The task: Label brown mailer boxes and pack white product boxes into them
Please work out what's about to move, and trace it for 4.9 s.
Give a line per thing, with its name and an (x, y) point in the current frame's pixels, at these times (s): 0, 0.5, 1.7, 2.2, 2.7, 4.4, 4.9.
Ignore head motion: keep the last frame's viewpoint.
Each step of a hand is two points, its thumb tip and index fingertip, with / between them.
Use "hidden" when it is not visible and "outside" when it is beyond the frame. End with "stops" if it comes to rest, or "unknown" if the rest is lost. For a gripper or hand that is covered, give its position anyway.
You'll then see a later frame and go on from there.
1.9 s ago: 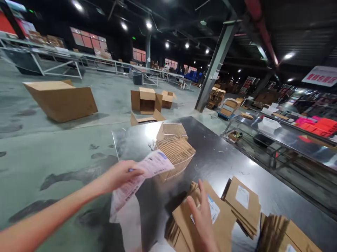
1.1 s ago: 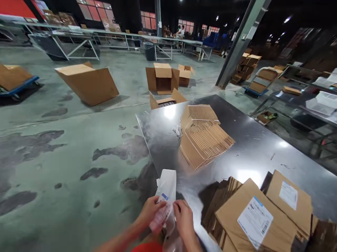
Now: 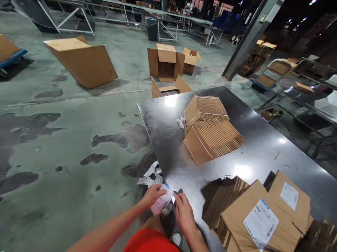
strip of shipping labels: (162, 200) hidden hidden (176, 193) stops
labelled brown mailer box: (258, 220) (257, 224) outside outside outside outside outside
left hand: (167, 190)/(162, 194) (193, 185)/(193, 171) outside outside outside outside outside
right hand: (180, 204)/(173, 194) (246, 237)/(243, 222) outside outside outside outside unknown

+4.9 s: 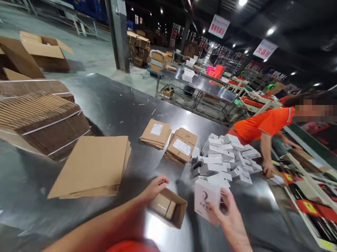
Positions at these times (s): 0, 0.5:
white product box: (207, 201) (161, 210)
right hand: (211, 203)/(218, 189) (184, 212)/(185, 194)

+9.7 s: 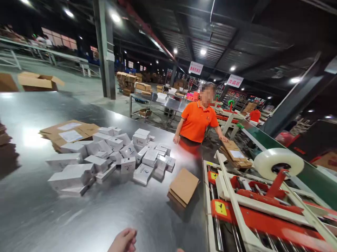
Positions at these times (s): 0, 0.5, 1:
labelled brown mailer box: (183, 187) (183, 187) (171, 204)

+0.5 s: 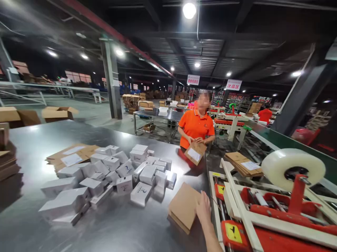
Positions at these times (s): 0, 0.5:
labelled brown mailer box: (185, 206) (170, 231)
right hand: (196, 196)/(198, 195) (175, 240)/(172, 237)

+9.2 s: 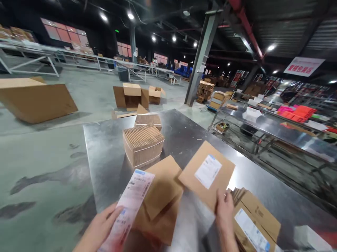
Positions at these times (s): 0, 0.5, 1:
strip of shipping labels: (128, 206) (127, 232) outside
flat labelled brown mailer: (207, 174) (209, 181) (209, 181)
flat plain brown mailer: (162, 185) (164, 196) (154, 202)
right hand: (220, 190)/(218, 191) (169, 205)/(178, 195) (138, 247)/outside

